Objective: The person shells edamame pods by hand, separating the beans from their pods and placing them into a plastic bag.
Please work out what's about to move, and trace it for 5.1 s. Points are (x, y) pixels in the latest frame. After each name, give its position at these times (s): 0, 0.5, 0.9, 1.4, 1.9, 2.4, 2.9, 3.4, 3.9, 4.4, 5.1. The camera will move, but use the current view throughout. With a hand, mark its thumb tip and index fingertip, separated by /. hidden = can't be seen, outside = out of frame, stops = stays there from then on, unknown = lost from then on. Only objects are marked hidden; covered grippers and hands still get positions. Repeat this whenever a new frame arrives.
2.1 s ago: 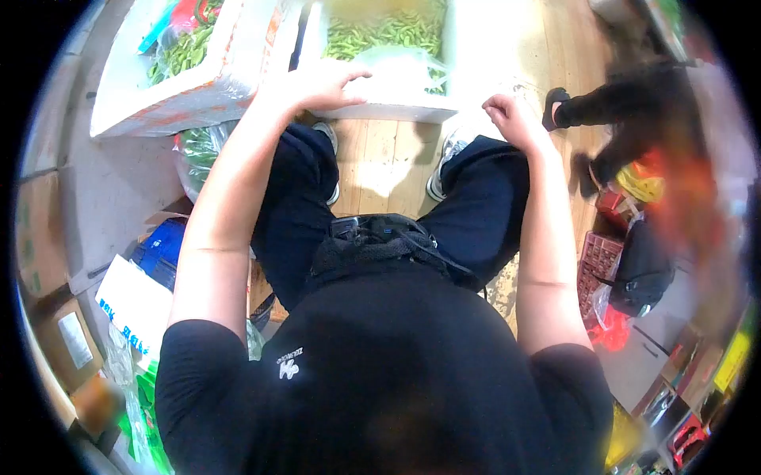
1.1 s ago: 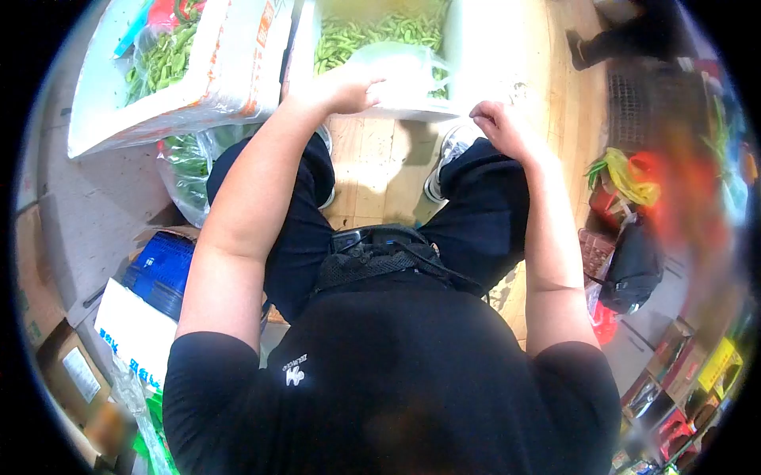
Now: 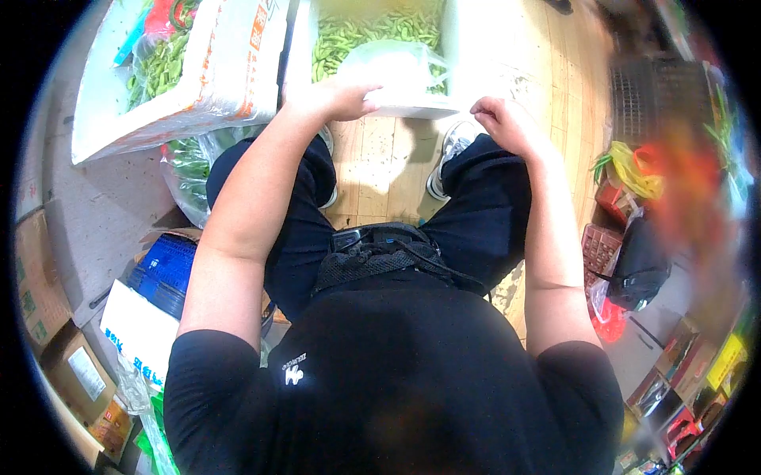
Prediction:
green edamame pod: hidden hidden hidden hidden hidden hidden hidden (436, 43) (436, 55) (396, 83) hidden
left hand: (372, 103)/(379, 84) (367, 88)/(376, 69) (364, 69)/(375, 51) (355, 62)/(367, 46) (358, 69)/(370, 54) (372, 79)/(380, 70) (373, 88)/(382, 74) (392, 104)/(400, 91) (363, 92)/(364, 88) (375, 94)/(375, 86) (342, 68)/(343, 62)
right hand: (480, 116)/(476, 112) (452, 115)/(450, 113) (388, 68)/(401, 57) (349, 79)/(347, 69) (353, 132)/(344, 130) (436, 66)/(432, 65) (421, 70)/(419, 65) (438, 47)/(435, 39) (444, 58)/(436, 55) (403, 85)/(393, 83) (404, 79)/(400, 79)

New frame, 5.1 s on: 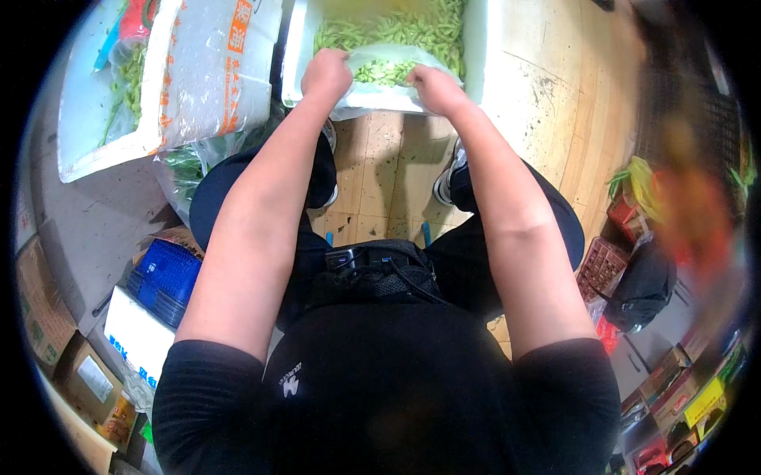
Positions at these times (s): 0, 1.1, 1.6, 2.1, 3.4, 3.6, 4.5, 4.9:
clear plastic bag of beans: (386, 78) (391, 95) (392, 101) stops
green edamame pod: hidden hidden (413, 75) (408, 64) (434, 31) (416, 45) (403, 30) (409, 36)
left hand: (343, 67)/(346, 59) (352, 127)/(351, 82) (404, 85)/(415, 62) (401, 70)/(392, 67) (411, 43)/(423, 46) (412, 47)/(423, 49) (407, 50)/(407, 38) (408, 49)/(412, 42)
right hand: (416, 82)/(412, 80) (428, 133)/(424, 126) (434, 90)/(427, 79) (421, 71)/(419, 57) (466, 12)/(454, 8) (481, 9)/(472, 4) (411, 37)/(405, 25) (413, 32)/(399, 27)

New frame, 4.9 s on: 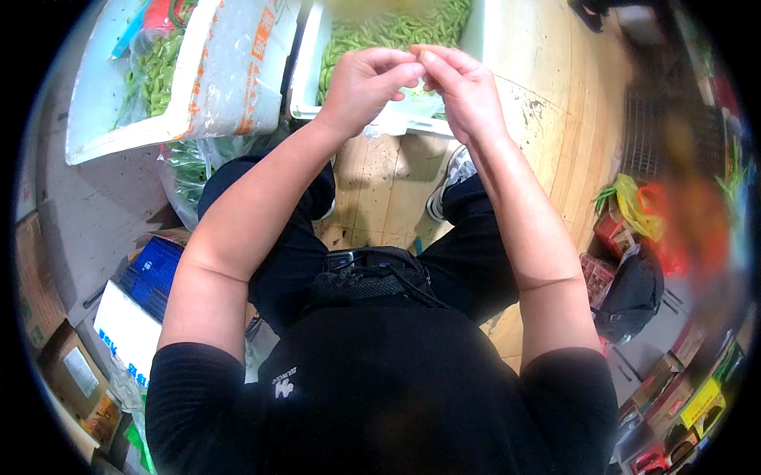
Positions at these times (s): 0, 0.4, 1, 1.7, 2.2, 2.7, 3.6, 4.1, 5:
green edamame pod: (421, 58) (423, 61) (425, 58) (419, 59) (419, 63) (398, 72) (420, 64) (414, 72) (429, 76)
left hand: (420, 69)/(422, 64) (422, 69)/(423, 66) (426, 69)/(426, 60) (404, 55)/(411, 58) (408, 57)/(412, 63) (388, 44)/(403, 49) (417, 66)/(418, 63) (411, 71)/(411, 74) (423, 73)/(424, 73)
right hand: (425, 55)/(412, 50) (428, 54)/(414, 49) (434, 53)/(426, 47) (426, 65)/(419, 48) (455, 45)/(455, 39) (412, 70)/(408, 67) (424, 72)/(426, 65) (433, 81)/(430, 75) (460, 56)/(452, 53)

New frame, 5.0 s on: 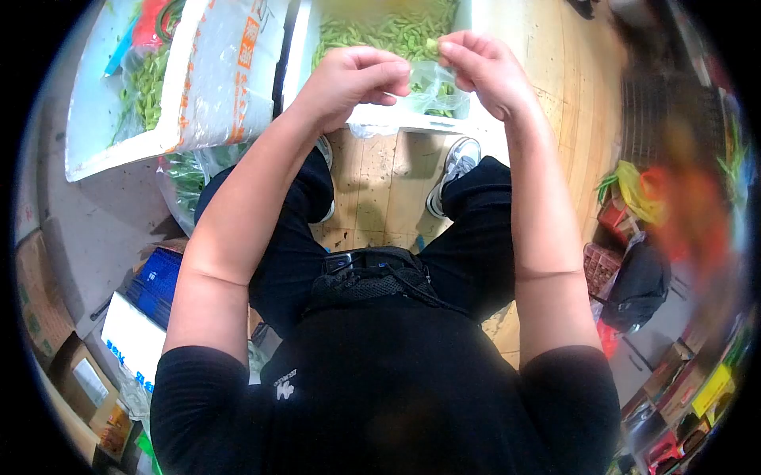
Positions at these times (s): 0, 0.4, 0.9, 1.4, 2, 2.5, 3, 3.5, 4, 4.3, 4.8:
green edamame pod: (410, 71) (390, 55) (395, 54) (409, 60) (402, 57) (370, 68) (371, 62) (401, 48) (400, 53) stops
left hand: (403, 69)/(406, 69) (378, 44)/(393, 48) (385, 56)/(390, 58) (394, 59)/(398, 54) (391, 55)/(395, 55) (370, 41)/(388, 45) (360, 41)/(378, 42) (387, 54)/(399, 47) (394, 59)/(400, 52) (406, 72)/(407, 59) (403, 68)/(408, 61)
right hand: (440, 48)/(433, 46) (411, 59)/(405, 50) (401, 58)/(398, 51) (417, 53)/(409, 57) (402, 65)/(402, 54) (431, 49)/(420, 41) (390, 78)/(387, 60) (406, 62)/(412, 50) (406, 56)/(405, 53) stops

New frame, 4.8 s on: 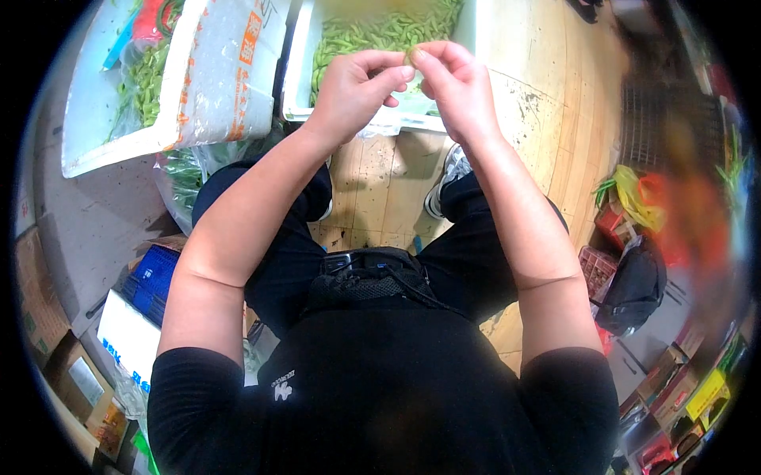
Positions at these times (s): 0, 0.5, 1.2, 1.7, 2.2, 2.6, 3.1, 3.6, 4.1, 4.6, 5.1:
green edamame pod: (410, 57) (412, 54) (412, 51) (416, 54) (131, 6) hidden hidden hidden hidden hidden hidden
few shelled edamame beans: hidden hidden (445, 59) (465, 61) (485, 63) (491, 63) (492, 61) (490, 61) (491, 60) (502, 59) (510, 57)
left hand: (410, 69)/(415, 62) (414, 71)/(417, 58) (400, 56)/(407, 59) (399, 62)/(406, 66) (113, 28)/(114, 12) unknown
right hand: (415, 57)/(412, 55) (421, 56)/(415, 55) (420, 53)/(419, 39) (418, 55)/(420, 46) (498, 48)/(481, 37) (501, 40)/(486, 35) (502, 39)/(484, 31) (500, 39)/(484, 33) (500, 38)/(483, 33) (519, 37)/(501, 30) (542, 40)/(523, 32)

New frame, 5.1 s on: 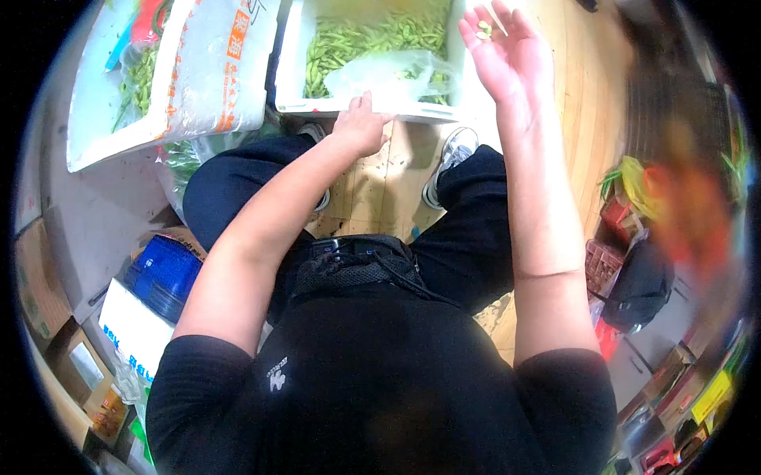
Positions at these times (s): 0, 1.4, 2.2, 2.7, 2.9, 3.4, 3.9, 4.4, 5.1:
clear plastic bag of beans: (390, 81) (373, 91) (338, 59) (333, 51) stops
few shelled edamame beans: (484, 31) (399, 85) hidden hidden hidden hidden hidden hidden hidden
handful of edamame pods: hidden hidden hidden (378, 48) (380, 49) (401, 42) (354, 11) (311, 61) (329, 48)
plump green edamame pod: hidden hidden hidden hidden hidden hidden hidden (358, 29) (369, 40)
left hand: (383, 138)/(392, 113) (325, 189)/(326, 182) (330, 136)/(341, 125) (326, 130)/(338, 109) (329, 130)/(342, 108) (335, 129)/(343, 111) (311, 13)/(341, 21) (325, 20)/(348, 19) (358, 47)/(363, 42)
right hand: (518, 13)/(496, 5) (455, 21)/(440, 18) (389, 48)/(384, 41) (386, 55)/(378, 44) (386, 59)/(380, 49) (400, 46)/(398, 42) (354, 4)/outside (371, 43)/(373, 27) (378, 46)/(375, 32)

